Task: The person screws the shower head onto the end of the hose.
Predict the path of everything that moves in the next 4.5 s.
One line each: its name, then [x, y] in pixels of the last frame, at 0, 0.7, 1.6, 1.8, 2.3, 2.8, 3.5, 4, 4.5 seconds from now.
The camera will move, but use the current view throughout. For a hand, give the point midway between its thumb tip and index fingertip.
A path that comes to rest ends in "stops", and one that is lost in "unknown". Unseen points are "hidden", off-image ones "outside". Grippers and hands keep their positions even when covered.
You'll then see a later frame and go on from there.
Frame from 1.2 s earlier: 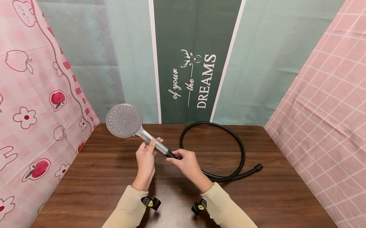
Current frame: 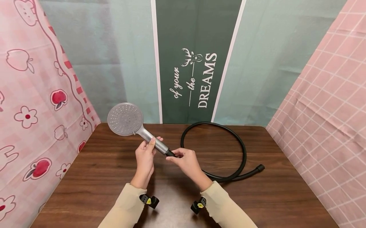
silver handheld shower head: [132, 125] [133, 123] [135, 125] [137, 126] [139, 129] [141, 134] [143, 138] stops
left hand: [157, 137] [156, 135] [157, 136] [157, 137] [158, 139] [159, 142] [159, 146] stops

